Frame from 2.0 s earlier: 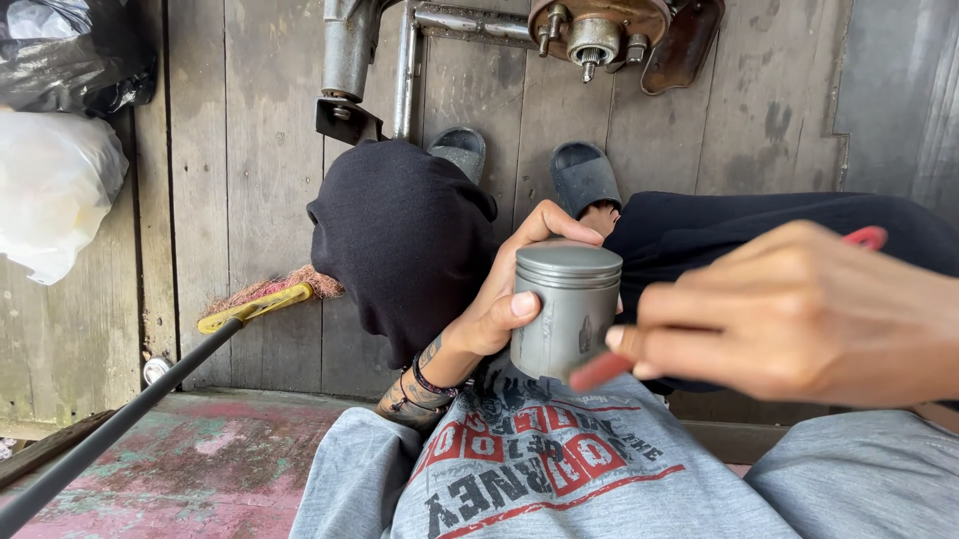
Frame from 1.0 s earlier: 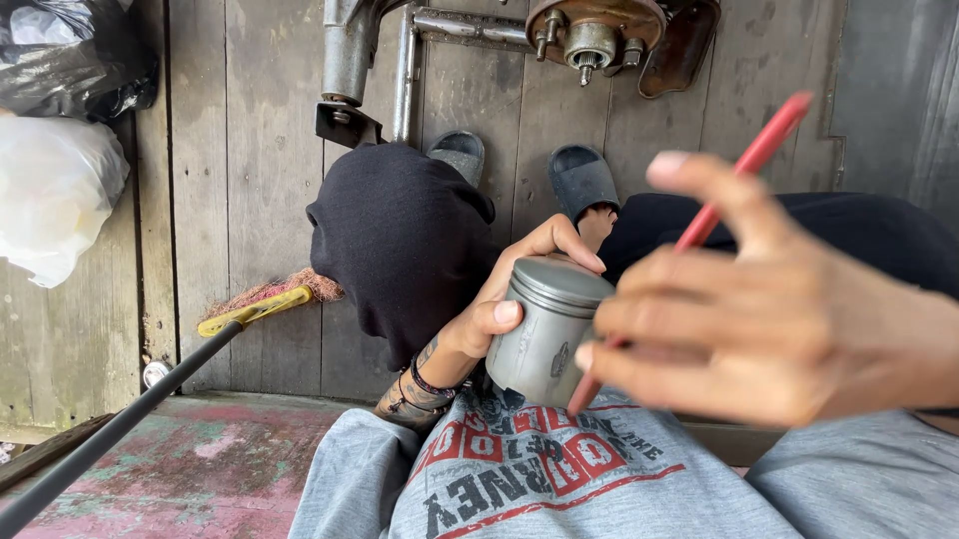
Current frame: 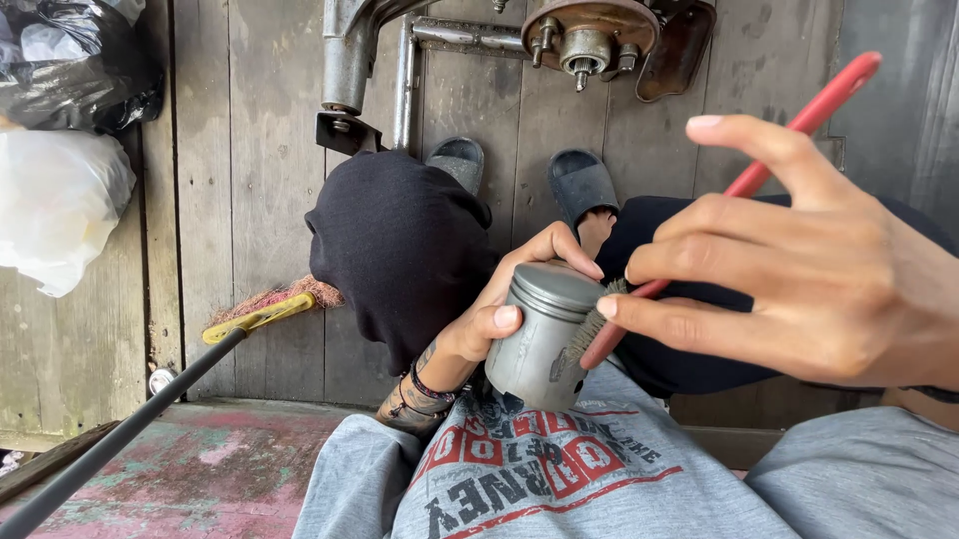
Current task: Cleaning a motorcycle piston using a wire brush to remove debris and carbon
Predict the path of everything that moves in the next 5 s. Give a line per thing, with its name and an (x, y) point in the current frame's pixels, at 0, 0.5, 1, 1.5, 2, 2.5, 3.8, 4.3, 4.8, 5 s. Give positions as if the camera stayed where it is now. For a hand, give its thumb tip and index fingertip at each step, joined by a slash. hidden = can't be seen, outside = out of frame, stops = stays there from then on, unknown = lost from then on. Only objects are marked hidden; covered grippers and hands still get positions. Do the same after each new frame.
metal piston: (544, 335) (562, 335) (579, 345) (584, 346) (588, 367) (579, 315) (549, 315) (558, 318) (566, 335) (573, 319)
red-handled wire brush: (722, 213) (689, 292) (710, 298) (722, 298) (716, 326) (775, 347) outside outside (938, 100) (862, 81)
left hand: (517, 316)/(589, 277) (520, 339)/(590, 268) (526, 381)/(611, 264) (531, 382)/(628, 241) (541, 399)/(615, 310) (508, 297)/(602, 258) (509, 404)/(567, 214) (521, 405)/(581, 218) (507, 424)/(598, 282) (524, 409)/(607, 263)
right hand: (650, 324)/(615, 313) (625, 368)/(606, 359) (632, 339)/(618, 322) (638, 336)/(626, 318) (639, 371)/(605, 346) (760, 361)/(748, 320) outside unknown

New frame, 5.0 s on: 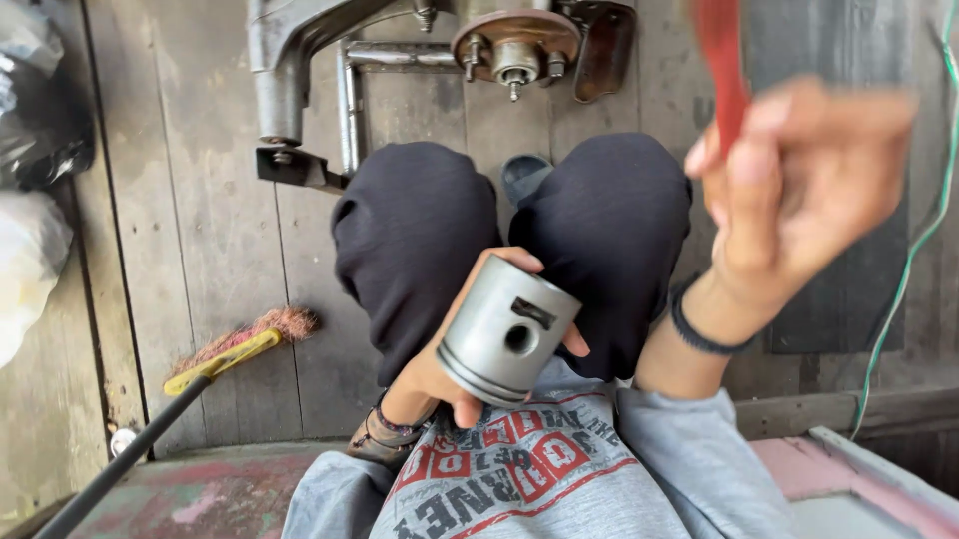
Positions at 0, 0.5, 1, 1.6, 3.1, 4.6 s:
metal piston: (508, 331) (461, 358) (487, 335) (529, 330) (518, 321) (514, 322)
red-handled wire brush: (725, 82) (641, 30) (813, 58) (714, 320) (646, 328) (647, 302)
left hand: (466, 428)/(538, 271) (422, 460)/(515, 293) (456, 439)/(509, 257) (509, 421)/(537, 251) (516, 410)/(521, 235) (503, 408)/(532, 261)
right hand: (757, 139)/(781, 124) (643, 83)/(647, 75) (901, 37)/(808, 108) (782, 320)/(743, 330) (686, 307)/(654, 321) (722, 320)/(669, 297)

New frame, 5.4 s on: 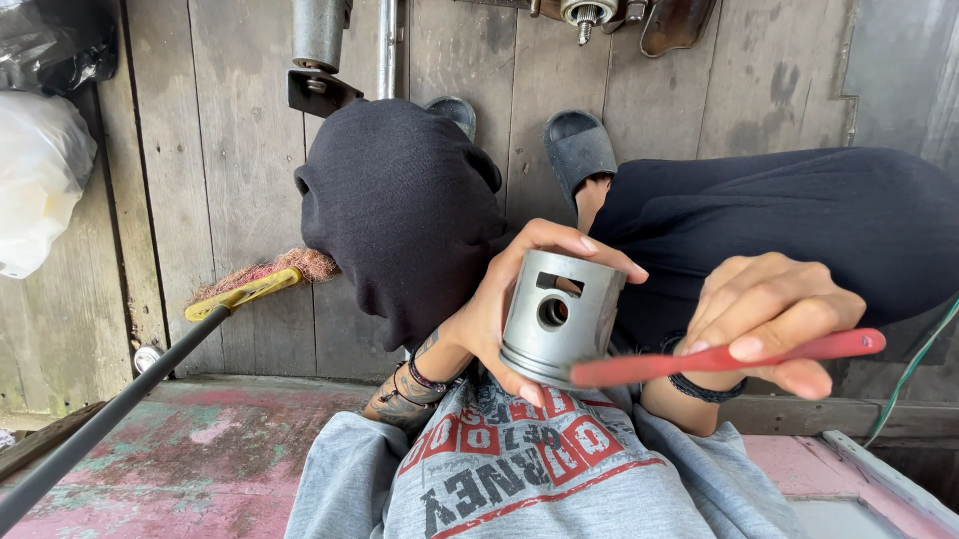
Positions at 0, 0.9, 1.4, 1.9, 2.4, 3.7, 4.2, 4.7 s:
metal piston: (562, 317) (563, 313) (558, 306) (561, 316) (501, 410) (258, 52) stops
red-handled wire brush: (727, 358) (718, 353) (729, 291) (734, 342) (798, 258) outside outside (655, 0)
scooter engine assembly: (539, 7) (539, 7) (539, 7) (539, 7) (539, 7) outside outside outside
left hand: (536, 411)/(587, 253) (540, 408)/(587, 247) (534, 398)/(583, 237) (537, 408)/(587, 249) (480, 463)/(471, 436) (309, 32)/(211, 53) (311, 30)/(215, 54) (305, 26)/(212, 55)
right hand: (820, 385)/(739, 351) (816, 382)/(734, 346) (836, 311)/(753, 288) (853, 358)/(754, 332) (930, 271)/(835, 272) (578, 8)/outside (589, 2)/outside (593, 0)/outside

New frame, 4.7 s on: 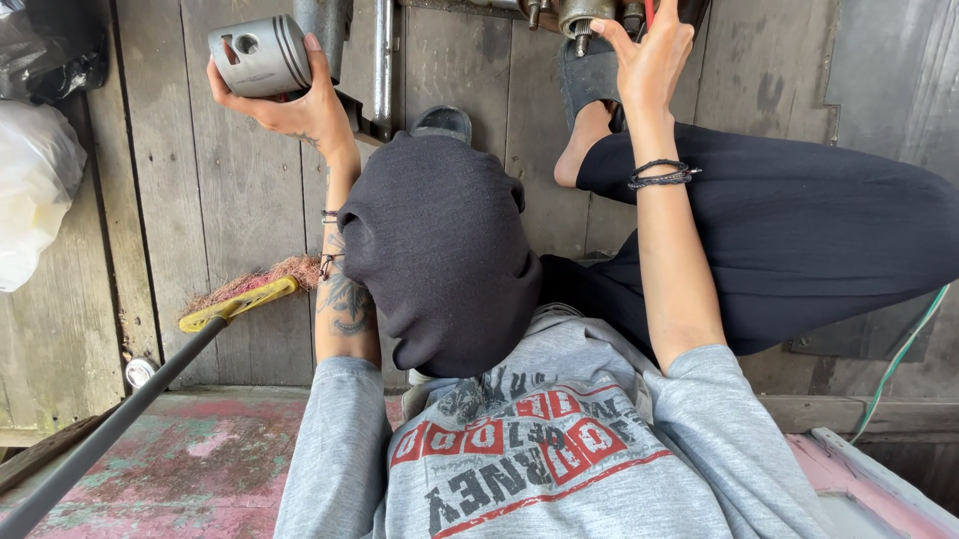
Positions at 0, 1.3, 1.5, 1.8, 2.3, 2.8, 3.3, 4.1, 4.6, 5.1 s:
metal piston: (261, 57) (274, 18) (254, 14) (91, 6) (583, 273) (587, 333) (594, 356) (587, 319) (598, 322) (597, 318)
red-handled wire brush: (649, 12) hidden hidden (714, 94) (912, 280) (746, 332) (755, 351) (738, 349) (741, 320) (740, 333)
scooter engine assembly: (539, 9) (386, 32) (358, 36) outside stops
left hand: (306, 35)/(212, 64) outside/(220, 7) outside/(200, 9) (199, 28)/outside (584, 395)/(560, 176) (577, 436)/(600, 239) (579, 454)/(614, 264) (585, 420)/(603, 231) (595, 417)/(598, 217) (581, 420)/(625, 219)

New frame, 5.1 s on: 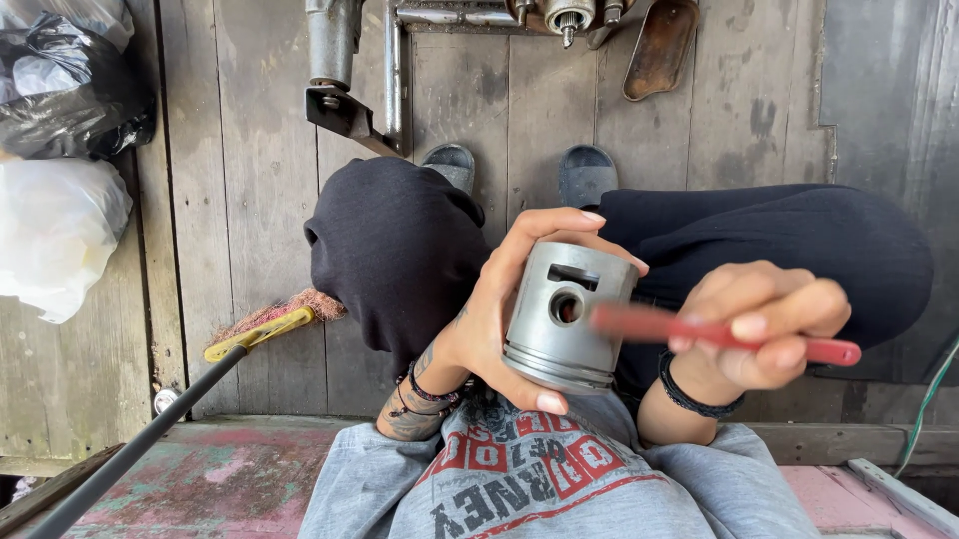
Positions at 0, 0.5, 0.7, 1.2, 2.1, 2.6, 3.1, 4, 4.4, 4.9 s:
metal piston: (569, 317) (565, 333) (562, 330) (566, 322) (561, 315) (564, 314) (525, 292) (533, 273) (541, 289) (556, 311)
red-handled wire brush: (722, 335) (702, 364) (703, 341) (702, 355) (703, 313) (731, 306) (686, 283) (669, 192) (671, 199) (684, 207)
left hand: (557, 416)/(592, 225) (554, 431)/(590, 236) (550, 429)/(589, 237) (556, 423)/(588, 234) (556, 415)/(584, 225) (560, 413)/(581, 222) (438, 305)/(582, 232) (475, 311)/(587, 222) (493, 316)/(576, 237) (532, 384)/(575, 235)
right hand: (788, 355)/(755, 330) (753, 362)/(728, 352) (764, 354)/(731, 337) (762, 354)/(731, 342) (763, 330)/(737, 315) (816, 324)/(771, 313) (718, 343)/(687, 330) (636, 260)/(653, 225) (621, 299)/(660, 223) (625, 330)/(680, 222)

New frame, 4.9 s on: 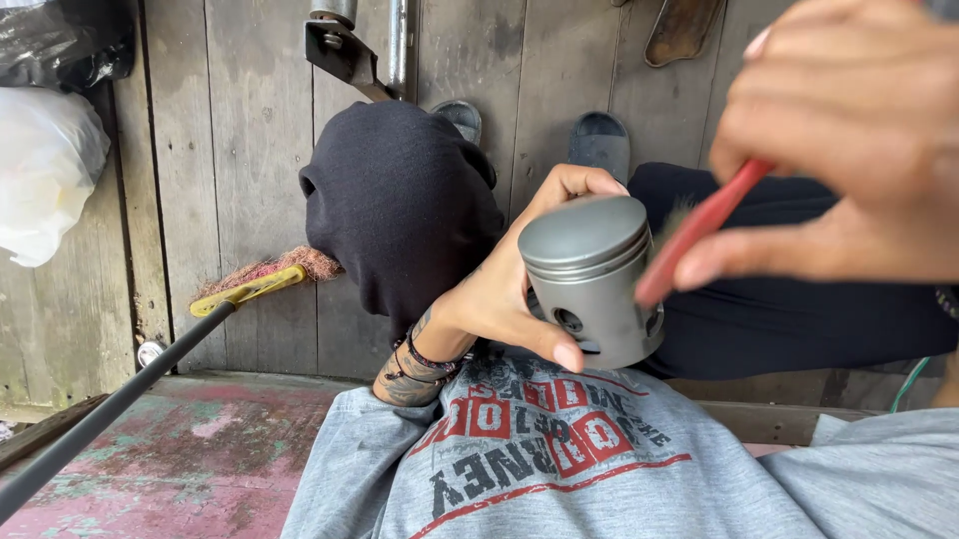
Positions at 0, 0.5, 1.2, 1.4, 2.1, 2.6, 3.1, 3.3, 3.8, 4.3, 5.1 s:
metal piston: (592, 281) (583, 286) (579, 289) (576, 289) (583, 291) (580, 292) (590, 304) (586, 302) (595, 307) (615, 311) (619, 295)
red-handled wire brush: (749, 174) (726, 210) (730, 195) (742, 164) (741, 172) (742, 164) (741, 219) (774, 190) (722, 232) (748, 210) (752, 222)
left hand: (565, 358)/(614, 200) (552, 318)/(625, 200) (544, 303)/(622, 208) (542, 303)/(623, 213) (548, 307)/(625, 221) (546, 318)/(622, 216) (583, 394)/(641, 265) (578, 390)/(637, 270) (574, 394)/(636, 261) (624, 401)/(642, 265) (628, 385)/(644, 254)
right hand: (667, 305)/(740, 191) (624, 369)/(685, 259) (630, 360)/(687, 252) (651, 314)/(720, 206) (641, 340)/(699, 232) (649, 311)/(708, 205) (676, 265)/(707, 236) (676, 256)/(723, 233) (645, 278)/(641, 261) (686, 273)/(680, 255) (700, 269)/(678, 253)

